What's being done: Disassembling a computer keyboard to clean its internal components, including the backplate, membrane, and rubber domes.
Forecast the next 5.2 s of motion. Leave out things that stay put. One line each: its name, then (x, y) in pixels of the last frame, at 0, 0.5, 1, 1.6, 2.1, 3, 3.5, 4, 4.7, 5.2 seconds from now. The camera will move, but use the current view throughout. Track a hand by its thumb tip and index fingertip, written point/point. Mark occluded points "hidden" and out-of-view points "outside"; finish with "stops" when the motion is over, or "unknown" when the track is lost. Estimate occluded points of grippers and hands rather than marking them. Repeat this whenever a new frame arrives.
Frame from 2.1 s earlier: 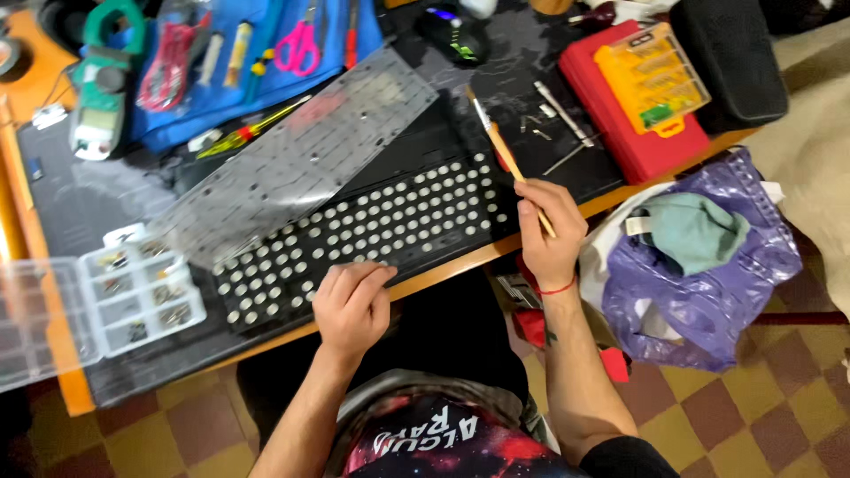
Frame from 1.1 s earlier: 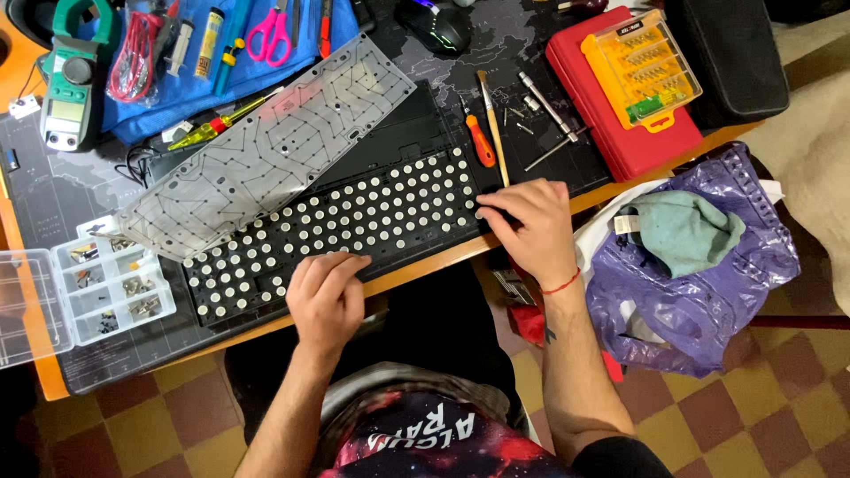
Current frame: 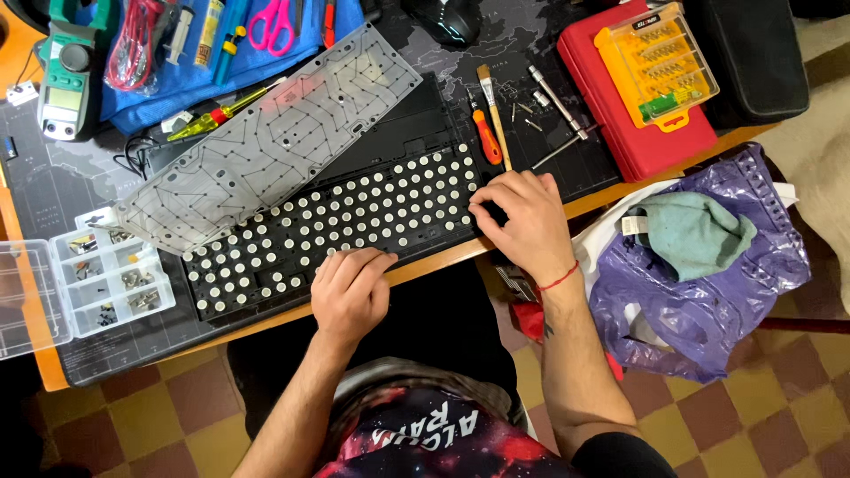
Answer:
small white rubber dome pieces: hidden (472, 187) (469, 191) (383, 236) (303, 252) (218, 271) (172, 295) (143, 311) (166, 313) (131, 325)
left hand: (369, 263)/(393, 258) (368, 264)/(391, 260) (369, 264)/(391, 260) (377, 245)/(381, 235) (288, 258)/(283, 253) (76, 325)/(65, 320) (109, 328)/(96, 326) (133, 322)/(119, 322) (140, 335)/(125, 328) (135, 327)/(124, 325)
right hand: (477, 202)/(474, 204) (481, 186)/(477, 184) (473, 185)/(469, 188) (387, 236)/(384, 231) (318, 249)/(311, 239) (227, 272)/(216, 266) (178, 293)/(167, 285) (163, 303)/(157, 295) (166, 310)/(164, 300) (149, 323)/(123, 327)

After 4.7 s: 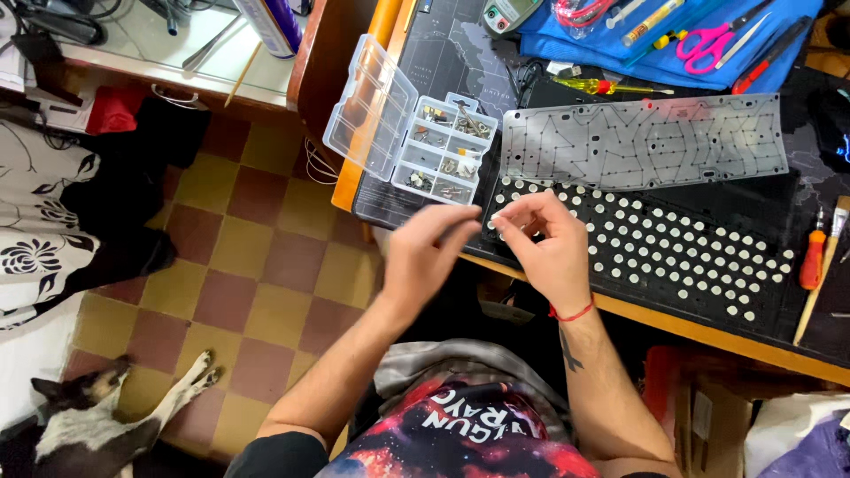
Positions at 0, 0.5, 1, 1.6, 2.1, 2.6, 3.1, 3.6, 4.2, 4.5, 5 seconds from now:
small white rubber dome pieces: (495, 219) (477, 212) (420, 175) hidden hidden hidden hidden hidden hidden hidden hidden
small white rubber dome: hidden hidden hidden hidden hidden hidden (797, 265) (722, 286) (613, 247) (461, 181) hidden
left hand: (475, 224)/(480, 213) (472, 214)/(471, 208) (417, 179)/(419, 169) (618, 298)/(621, 292) (655, 285)/(668, 286) (649, 282)/(667, 286) (662, 284)/(680, 286) (723, 293)/(737, 284) (609, 250)/(615, 241) (457, 188)/(460, 179) (415, 178)/(428, 163)
right hand: (496, 216)/(504, 209) (488, 219)/(483, 212) (570, 216)/(563, 208) (739, 272)/(749, 264) (849, 268)/outside (822, 256)/(824, 261) (793, 266)/(811, 258) (709, 286)/(727, 268) (662, 276)/(666, 267) (655, 276)/(659, 267) (651, 272)/(650, 266)

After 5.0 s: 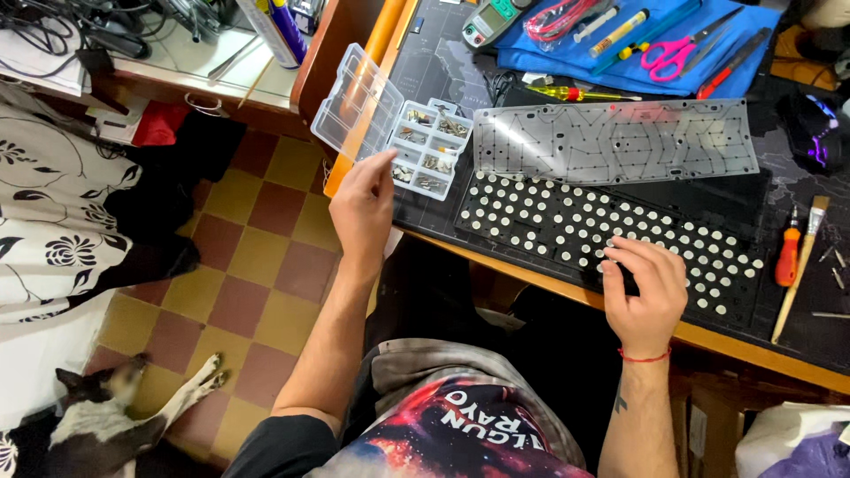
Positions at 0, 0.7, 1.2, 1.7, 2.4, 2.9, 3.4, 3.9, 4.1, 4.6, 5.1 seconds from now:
left hand: (387, 165)/(397, 150) (568, 245)/(585, 242) (564, 241)/(579, 242) (584, 242)/(603, 245) (663, 237)/(698, 242) (666, 233)/(703, 239) (656, 240)/(696, 245) (656, 232)/(695, 236) (658, 228)/(697, 235) (653, 226)/(690, 238) (662, 226)/(703, 239)
right hand: (605, 255)/(606, 250) (677, 254)/(675, 247) (795, 277)/(786, 263) (782, 266)/(776, 267) (703, 265)/(705, 259) (775, 274)/(782, 262) (697, 263)/(698, 257) (772, 261)/(778, 250) (756, 258)/(763, 253) (714, 256)/(717, 245) (753, 262)/(754, 255)

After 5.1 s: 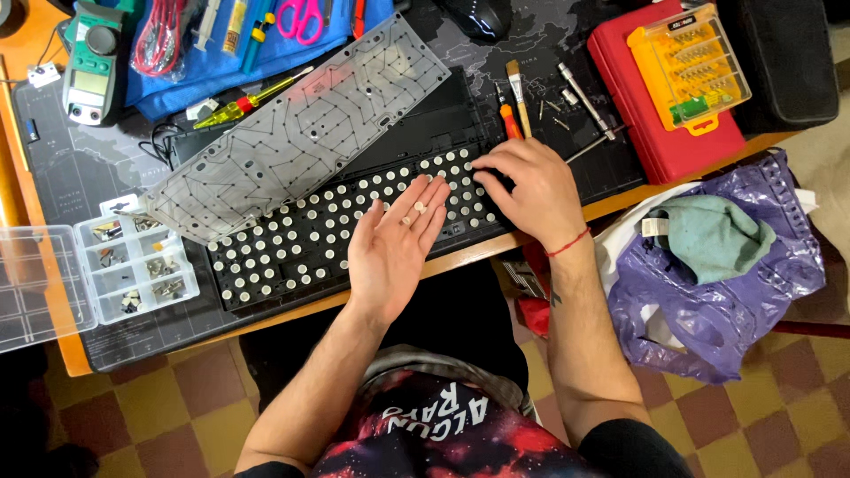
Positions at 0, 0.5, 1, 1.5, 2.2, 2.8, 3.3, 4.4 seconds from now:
handful of white rubber domes: (414, 212) (425, 213) (417, 215) (423, 220) (432, 218) (425, 223) (422, 223) (416, 216)
left hand: (376, 201)/(426, 179) (385, 199)/(433, 181) (382, 199)/(433, 179) (385, 200)/(434, 181) (406, 217)/(444, 184) (397, 219)/(434, 184) (391, 216)/(432, 183) (385, 209)/(425, 178)
right hand: (476, 170)/(473, 164) (434, 201)/(435, 201) (487, 191)/(486, 184) (431, 208)/(430, 205) (492, 216)/(495, 215) (478, 203)/(474, 201) (478, 223)/(481, 220) (465, 193)/(462, 191)

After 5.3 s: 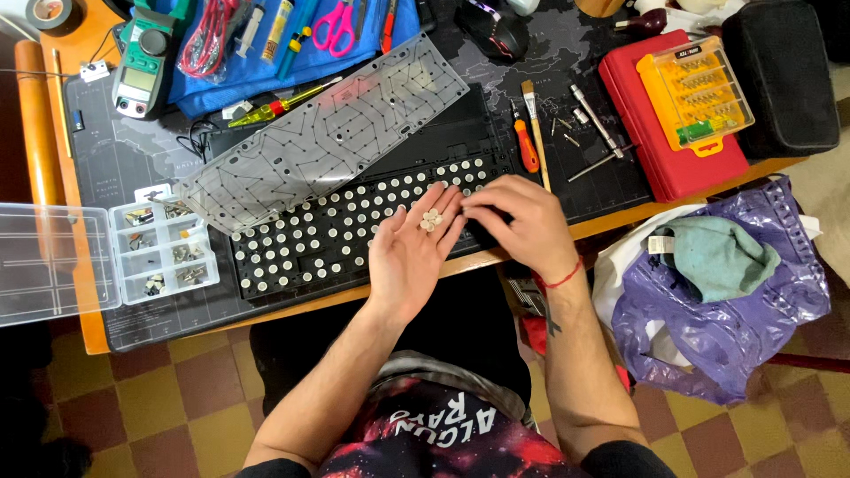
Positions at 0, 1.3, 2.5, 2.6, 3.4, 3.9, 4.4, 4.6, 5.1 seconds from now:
handful of white rubber domes: (430, 220) (424, 221) (418, 216) (421, 216) (423, 214) (421, 213) (414, 215) stops
left hand: (402, 209)/(442, 184) (395, 210)/(437, 186) (371, 197)/(430, 182) (374, 196)/(433, 183) (375, 194)/(435, 180) (374, 195)/(430, 183) (364, 198)/(424, 184) stops
right hand: (467, 209)/(462, 205) (466, 194)/(461, 191) (483, 179)/(480, 171) (483, 178)/(481, 174) (479, 159)/(478, 156) (443, 189)/(436, 184) (472, 175)/(471, 173) (458, 181)/(455, 179) (433, 198)/(426, 194)

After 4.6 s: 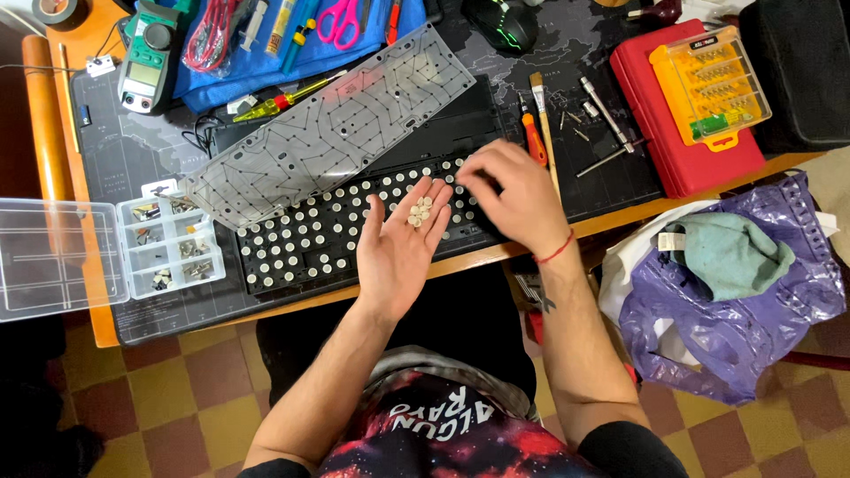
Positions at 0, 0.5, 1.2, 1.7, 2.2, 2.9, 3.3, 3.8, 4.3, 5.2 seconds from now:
handful of white rubber domes: (420, 211) (419, 210) (298, 232) hidden hidden hidden hidden hidden hidden (125, 289)
left hand: (370, 194)/(431, 179) (366, 195)/(427, 180) (282, 219)/(295, 207) (137, 258)/(154, 261) (161, 274)/(165, 271) (161, 276)/(166, 277) (165, 281)/(165, 277) (151, 279)/(169, 282) (139, 279)/(163, 265) (110, 318)/(103, 304)
right hand: (464, 176)/(461, 175) (439, 195)/(431, 190) (340, 281)/(348, 286) (315, 309)/(325, 306) (306, 304)/(317, 303) (303, 304)/(316, 304) (302, 304)/(315, 304) (301, 302)/(314, 302) (305, 301)/(316, 303) (187, 308)/(170, 294)

